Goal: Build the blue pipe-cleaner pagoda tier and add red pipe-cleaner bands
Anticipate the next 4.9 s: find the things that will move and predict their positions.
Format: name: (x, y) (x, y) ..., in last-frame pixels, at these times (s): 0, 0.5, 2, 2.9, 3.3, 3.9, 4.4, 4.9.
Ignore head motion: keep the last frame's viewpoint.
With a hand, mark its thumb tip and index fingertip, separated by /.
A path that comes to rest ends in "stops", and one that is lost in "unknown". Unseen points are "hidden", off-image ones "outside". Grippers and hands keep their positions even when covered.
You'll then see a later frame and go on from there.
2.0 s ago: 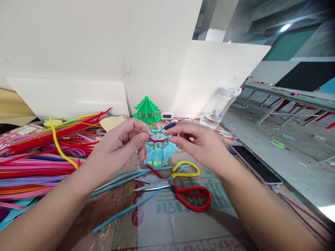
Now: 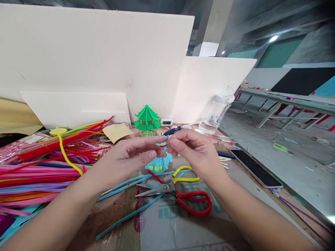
light blue pipe-cleaner pagoda: (159, 160) (159, 160) (159, 160) (159, 160) (157, 157) (157, 155) stops
left hand: (159, 153)/(169, 142) (149, 144)/(149, 145) (156, 149)/(158, 144) (152, 146)/(146, 149) (152, 146)/(150, 146) (158, 152)/(157, 142) (150, 147)/(152, 141) (150, 148)/(152, 141)
right hand: (168, 141)/(169, 148) (211, 118)/(209, 114) (192, 120)/(192, 127) (212, 117)/(204, 115) (163, 141)/(175, 153) (175, 174)/(175, 177) (162, 180)/(165, 181) (155, 178)/(154, 179)

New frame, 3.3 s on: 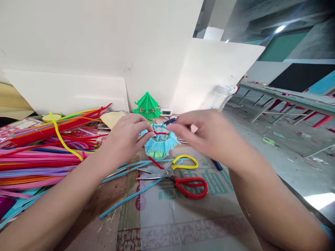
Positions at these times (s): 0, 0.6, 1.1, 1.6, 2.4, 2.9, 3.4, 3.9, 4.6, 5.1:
long red pipe cleaner: (156, 162) (156, 162) (155, 164) (156, 162) (191, 126) stops
left hand: (154, 133)/(152, 133) (159, 139)/(158, 130) (151, 135)/(153, 129) (151, 136)/(153, 129) (152, 132)/(156, 127) (153, 132)/(158, 129) (156, 131)/(156, 131) stops
right hand: (168, 127)/(179, 139) (175, 161)/(175, 163) (162, 166)/(164, 168) (156, 164)/(155, 165) (171, 130)/(165, 131) (172, 130)/(163, 132) (170, 129)/(162, 131) (170, 130)/(165, 131) stops

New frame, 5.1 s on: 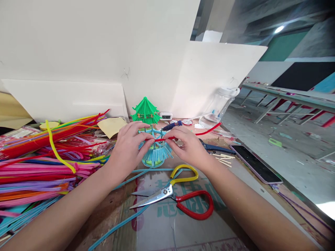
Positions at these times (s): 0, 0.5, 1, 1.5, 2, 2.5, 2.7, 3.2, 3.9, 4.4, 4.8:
long red pipe cleaner: (191, 135) (191, 136) (192, 137) (192, 136) (195, 134) (196, 134) (195, 134) (195, 133) (200, 135) (206, 137) (217, 145)
left hand: (152, 140)/(153, 139) (150, 139)/(153, 136) (150, 140)/(154, 138) (151, 141)/(155, 139) (151, 141)/(155, 139) (151, 142)/(155, 140) (152, 142)/(156, 140) (152, 142)/(156, 140) (158, 147)/(163, 139) (161, 147)/(166, 146) (163, 150)/(160, 155)
right hand: (168, 139)/(164, 140) (167, 139)/(165, 141) (166, 140)/(164, 141) (167, 139)/(164, 142) (167, 139)/(163, 140) (167, 139)/(163, 140) (167, 139)/(163, 140) (167, 139)/(163, 141) (167, 141)/(166, 143) (168, 142)/(167, 145) (169, 150)/(167, 151)

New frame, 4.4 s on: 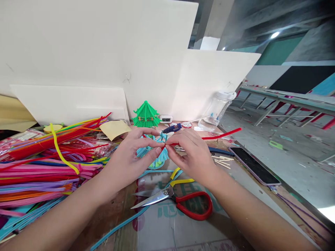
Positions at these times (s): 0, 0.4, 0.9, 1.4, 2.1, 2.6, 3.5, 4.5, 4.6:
red and yellow handled scissors: (169, 192) (169, 192) (169, 192) (172, 178) (177, 159) (172, 157) hidden (150, 181) (150, 181)
long red pipe cleaner: (203, 139) (212, 146) (227, 123) (221, 73) (178, 82) (195, 124) (191, 156) stops
short red pipe-cleaner band: hidden hidden hidden hidden hidden hidden (152, 144) (146, 135) (146, 136)
left hand: (161, 148)/(166, 148) (163, 151)/(160, 156) (146, 132)/(145, 133) (138, 123)/(137, 129) (121, 114)/(118, 123) (147, 143)/(143, 146) (146, 145)/(145, 150) (146, 136)/(145, 138) (148, 137)/(147, 138)
right hand: (168, 144)/(167, 147) (168, 151)/(166, 152) (159, 187)/(158, 187) unknown

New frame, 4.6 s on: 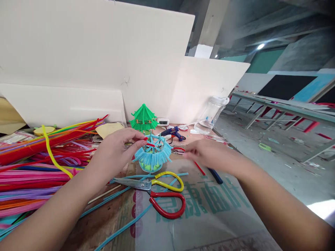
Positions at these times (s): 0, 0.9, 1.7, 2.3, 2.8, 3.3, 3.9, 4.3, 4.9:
dark blue hot glue gun: (172, 132) (175, 128) (185, 142) (185, 142) (186, 142) (185, 143) (186, 143) (194, 136) (190, 140)
short red pipe-cleaner band: (146, 139) (138, 133) (152, 143) (151, 143) (152, 143) (151, 144) (151, 144) (151, 144) (146, 143)
left hand: (147, 140)/(146, 141) (139, 134)/(138, 134) (151, 143)/(150, 143) (149, 143)/(149, 143) (149, 143)/(149, 143) (149, 143)/(149, 143) (149, 143)/(149, 143) (149, 143)/(148, 143) (144, 140)/(145, 141)
right hand: (184, 156)/(188, 160) (171, 134)/(172, 133) (178, 151)/(179, 154) (178, 150)/(181, 151) (178, 150)/(175, 148) (176, 150)/(176, 150) (176, 150)/(175, 149) (186, 143)/(189, 152) (182, 146)/(192, 155)

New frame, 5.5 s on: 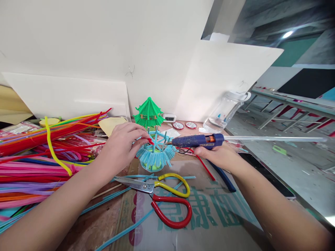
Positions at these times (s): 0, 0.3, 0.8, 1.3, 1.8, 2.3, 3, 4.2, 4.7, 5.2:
dark blue hot glue gun: (200, 141) (200, 141) (199, 142) (194, 123) (182, 131) stops
short red pipe-cleaner band: (150, 142) (150, 141) (150, 141) (149, 140) (149, 136) (153, 137) (154, 142) (154, 143) (158, 143) (159, 144)
left hand: (147, 138)/(149, 140) (148, 138)/(149, 140) (147, 139)/(149, 140) (148, 139)/(149, 140) (145, 136)/(149, 138) (145, 138)/(151, 131) (146, 138)/(151, 136) (149, 140)/(150, 140) (148, 140)/(149, 140) (151, 141)/(154, 138)
right hand: (189, 148)/(188, 149) (188, 148)/(188, 148) (189, 149)/(191, 152) (188, 128)/(187, 128) (180, 136)/(182, 133) (193, 133)/(192, 136) (163, 140)/(162, 143) (160, 142)/(159, 144) (165, 138)/(159, 137) (165, 147)/(160, 147)

